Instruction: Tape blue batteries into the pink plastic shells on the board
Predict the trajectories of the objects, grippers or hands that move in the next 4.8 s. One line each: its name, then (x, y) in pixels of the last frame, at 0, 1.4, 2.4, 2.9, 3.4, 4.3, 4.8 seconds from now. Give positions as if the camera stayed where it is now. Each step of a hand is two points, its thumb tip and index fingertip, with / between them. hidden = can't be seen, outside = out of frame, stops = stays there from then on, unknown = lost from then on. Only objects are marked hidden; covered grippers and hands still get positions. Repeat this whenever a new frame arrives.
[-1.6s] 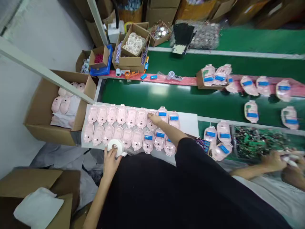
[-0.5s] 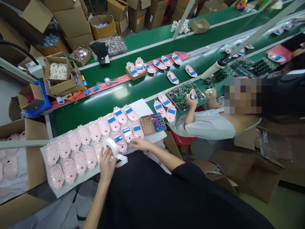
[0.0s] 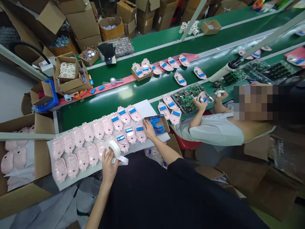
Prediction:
white tape roll: (113, 148) (113, 153) (102, 159) (74, 188) (59, 191) (72, 154) (82, 161)
blue battery: hidden (136, 138) (118, 128) (110, 143) (110, 144) (108, 147) (108, 147)
left hand: (116, 156)/(117, 150) (114, 162)/(118, 155) (108, 167)/(106, 159) (83, 190)/(79, 187) (69, 191)/(65, 189) (79, 160)/(74, 158) (94, 165)/(88, 162)
right hand: (145, 125)/(145, 121) (137, 134)/(139, 136) (116, 132)/(120, 126) (115, 143)/(112, 144) (112, 147)/(111, 147) (107, 164)/(107, 159) (154, 123)/(159, 120)

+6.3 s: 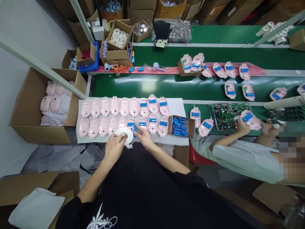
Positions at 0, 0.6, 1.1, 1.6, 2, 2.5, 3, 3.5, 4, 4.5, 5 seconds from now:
white tape roll: (124, 135) (99, 136) (88, 139) (88, 144) (106, 140) (124, 137) (123, 137) (114, 128) (97, 133) (125, 137) (134, 136)
blue battery: (135, 128) (114, 124) (125, 116) (123, 122) (122, 126) (122, 125) (122, 126) stops
blue battery: hidden hidden hidden hidden hidden hidden hidden hidden hidden (185, 126) (155, 127)
left hand: (123, 144)/(128, 137) (101, 144)/(103, 136) (93, 147)/(94, 140) (92, 152)/(91, 146) (107, 147)/(109, 141) (122, 144)/(126, 139) (122, 143)/(125, 138) (116, 136)/(115, 129) (114, 137)/(109, 133) (131, 143)/(131, 136) (132, 145)/(136, 139)
right hand: (133, 133)/(132, 126) (108, 126)/(113, 117) (123, 118)/(124, 118) (122, 126)/(120, 126) (122, 127)/(120, 125) (125, 127)/(120, 126) (124, 127)/(120, 126) (121, 140)/(119, 136) (182, 121)/(182, 119) (188, 122)/(187, 122) (156, 130)/(153, 125)

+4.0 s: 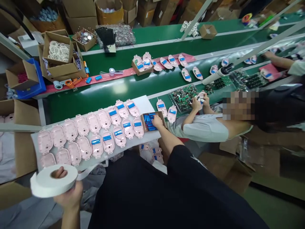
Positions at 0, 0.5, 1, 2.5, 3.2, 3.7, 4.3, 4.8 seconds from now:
white tape roll: (54, 179) (95, 165) (107, 157) (74, 176) (68, 181) (70, 178) (56, 167) (88, 138)
blue battery: hidden (155, 122) (123, 141) hidden (101, 119) (103, 117) stops
left hand: (82, 170)/(73, 170) (104, 168)/(101, 161) (107, 167)/(110, 159) (77, 184)/(79, 175) (73, 188)/(73, 180) (75, 184)/(75, 178) (67, 170)/(58, 166) (85, 146)/(89, 142)
right hand: (152, 118)/(152, 116) (156, 119)/(156, 119) (124, 144)/(122, 137) unknown

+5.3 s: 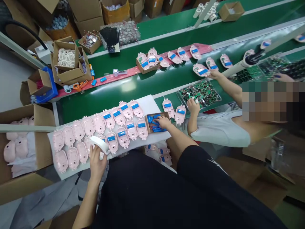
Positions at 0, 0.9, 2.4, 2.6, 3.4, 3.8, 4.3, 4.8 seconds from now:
white tape roll: (99, 144) (109, 151) (59, 168) (62, 162) (103, 139) (108, 144) (108, 153) (82, 164)
blue battery: hidden hidden hidden hidden hidden hidden (119, 141) (90, 152)
left hand: (106, 152)/(104, 148) (109, 160)/(113, 153) (59, 176)/(63, 167) (62, 170)/(64, 163) (103, 147)/(104, 141) (109, 152)/(111, 146) (103, 161)/(111, 153) (79, 171)/(86, 163)
right hand: (160, 123)/(155, 119) (160, 122)/(162, 119) (99, 125)/(99, 123) (99, 124)/(97, 122) (148, 122)/(148, 120) (158, 120)/(160, 118) (117, 151)/(116, 144) (89, 148)/(92, 147)

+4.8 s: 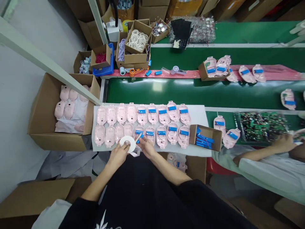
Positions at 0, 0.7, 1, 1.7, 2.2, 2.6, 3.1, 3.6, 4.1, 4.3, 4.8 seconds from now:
white tape roll: (127, 144) (113, 140) (113, 141) (124, 136) (124, 135) (124, 135) (115, 133) (133, 128) (171, 155) (177, 152) (182, 154)
blue battery: (140, 137) hidden hidden (128, 130) (128, 130) (127, 128) stops
blue battery: hidden hidden hidden hidden hidden hidden hidden hidden hidden (218, 136) (233, 155)
left hand: (124, 150)/(131, 145) (112, 147)/(115, 142) (114, 147)/(116, 142) (123, 139)/(124, 134) (123, 139)/(125, 135) (124, 140)/(125, 136) (121, 139)/(118, 134) (138, 136)/(137, 130) (174, 161)/(178, 157) (179, 161)/(184, 157) (177, 160)/(186, 158)
right hand: (141, 133)/(140, 132) (129, 130)/(126, 128) (126, 130)/(125, 129) (129, 131)/(126, 128) (131, 132)/(126, 129) (129, 132)/(124, 130) (125, 137)/(124, 131) (175, 141)/(172, 139) (202, 132)/(202, 130) (219, 137)/(218, 134) (228, 154)/(224, 151)

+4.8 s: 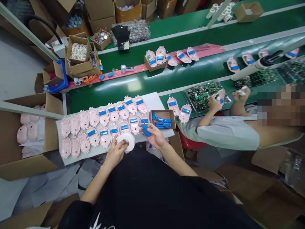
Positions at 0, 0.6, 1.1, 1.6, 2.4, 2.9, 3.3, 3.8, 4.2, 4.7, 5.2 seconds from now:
white tape roll: (126, 142) (113, 144) (80, 147) (70, 145) (70, 128) (109, 133) (114, 139) (122, 139) (117, 140) (83, 148) (68, 148)
blue battery: (145, 130) (121, 134) (93, 114) (91, 115) (93, 113) stops
blue battery: hidden hidden hidden hidden hidden hidden (164, 113) (141, 127) (126, 134) (96, 116) (83, 119)
left hand: (122, 149)/(130, 144) (111, 151)/(118, 145) (79, 154)/(84, 147) (69, 152)/(73, 145) (71, 135)/(73, 129) (110, 140)/(111, 136) (117, 145)/(118, 141) (118, 147)/(126, 140) (113, 147)/(121, 139) (85, 155)/(88, 147) (67, 155)/(71, 147)
right hand: (145, 130)/(147, 128) (119, 137)/(120, 129) (95, 117)/(96, 115) (95, 117)/(93, 116) (85, 133)/(85, 127) (154, 120)/(155, 118) (160, 112)/(161, 112) (136, 130)/(134, 122) (121, 139)/(121, 130) (92, 118)/(96, 114) (85, 119)/(84, 120)

